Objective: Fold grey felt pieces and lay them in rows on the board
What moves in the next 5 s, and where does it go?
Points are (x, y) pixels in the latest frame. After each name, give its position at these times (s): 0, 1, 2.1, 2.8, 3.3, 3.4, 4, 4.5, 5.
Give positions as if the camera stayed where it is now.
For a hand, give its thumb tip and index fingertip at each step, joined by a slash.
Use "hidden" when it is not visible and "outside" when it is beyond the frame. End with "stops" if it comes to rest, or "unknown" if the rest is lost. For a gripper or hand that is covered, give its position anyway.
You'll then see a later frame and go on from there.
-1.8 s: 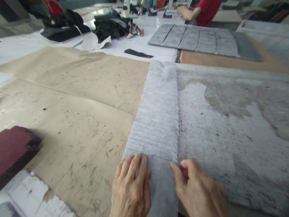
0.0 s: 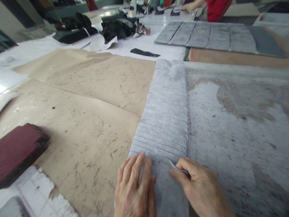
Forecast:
small bunch of grey felt pieces: (163, 188) (164, 189) (164, 192) (163, 196) (161, 193) (163, 193) (162, 194) (156, 199) (156, 199)
left hand: (147, 176)/(151, 161) (151, 175)/(151, 156) (155, 184)/(157, 162) (159, 193)/(160, 169) (159, 191)/(159, 167) (158, 191)/(159, 167) (155, 191)/(158, 167) (155, 195)/(157, 169) (154, 194)/(159, 171)
right hand: (172, 164)/(181, 180) (176, 165)/(179, 172) (174, 164)/(178, 170) (181, 174)/(181, 175) (177, 170)/(183, 183) (177, 171)/(184, 185) (176, 170)/(185, 184) (201, 185)/(197, 183) (208, 203)/(203, 191)

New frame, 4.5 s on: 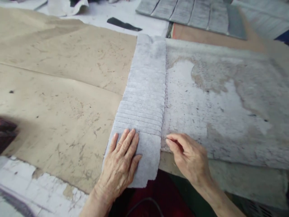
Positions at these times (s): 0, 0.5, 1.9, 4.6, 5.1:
small bunch of grey felt pieces: (139, 158) (139, 158) (129, 148) (149, 160) (184, 127)
left hand: (137, 155)/(138, 136) (137, 155)/(140, 136) (132, 160)/(136, 141) unknown
right hand: (171, 140)/(168, 140) (174, 150)/(172, 143) (140, 174)/(134, 153) (184, 165)/(178, 165) (215, 117)/(202, 114)

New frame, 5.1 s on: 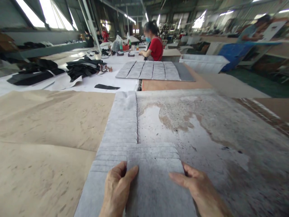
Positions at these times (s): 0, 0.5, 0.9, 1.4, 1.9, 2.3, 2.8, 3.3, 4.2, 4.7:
small bunch of grey felt pieces: (156, 183) (162, 148) (166, 140) (162, 137) (155, 113) (151, 100) (150, 99) stops
left hand: (137, 167)/(135, 176) (148, 136)/(148, 137) (151, 127)/(151, 130) (151, 124)/(152, 126) (141, 106)/(139, 110) (139, 95)/(136, 95) stops
right hand: (171, 173)/(166, 165) (175, 138)/(173, 139) (183, 135)/(179, 135) (178, 131)/(177, 132) unknown

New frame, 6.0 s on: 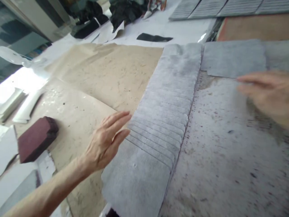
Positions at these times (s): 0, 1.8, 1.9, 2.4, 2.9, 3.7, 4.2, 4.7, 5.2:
thick stack of grey felt pieces: (20, 196) (20, 196) outside outside outside outside outside outside outside
left hand: (126, 132)/(136, 116) outside outside outside outside outside outside outside outside
right hand: (241, 82)/(232, 78) (26, 203)/(25, 195) (28, 188)/(25, 177) (24, 187)/(14, 189) unknown

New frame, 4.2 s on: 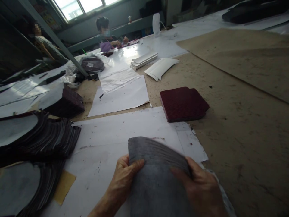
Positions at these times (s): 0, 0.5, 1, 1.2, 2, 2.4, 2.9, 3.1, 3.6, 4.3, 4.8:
thick stack of grey felt pieces: (157, 180) (160, 180) (154, 178) (152, 184) (150, 173) (150, 178) (151, 174) (151, 172) (151, 172) (151, 186) (152, 180)
left hand: (144, 161)/(146, 158) (146, 169)/(148, 163) (145, 174)/(146, 170) (143, 174)/(143, 165) (149, 189)/(140, 159) (133, 155)/(135, 144) (134, 149)/(130, 145) (130, 144)/(129, 147) (130, 145)/(129, 149) (131, 187)/(136, 170) (133, 177)/(134, 161)
right hand: (175, 169)/(171, 159) (174, 168)/(172, 165) (170, 174)/(165, 161) (170, 177)/(163, 173) (156, 184)/(158, 163) (165, 149)/(161, 139) (164, 145)/(171, 152) (166, 144)/(172, 154) (166, 146)/(172, 154) (166, 178)/(164, 169) (167, 175)/(164, 160)

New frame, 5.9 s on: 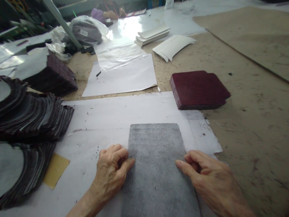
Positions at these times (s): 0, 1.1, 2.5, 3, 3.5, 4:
left hand: (130, 157)/(123, 167) (128, 178)/(134, 167) (130, 168)/(124, 168) unknown

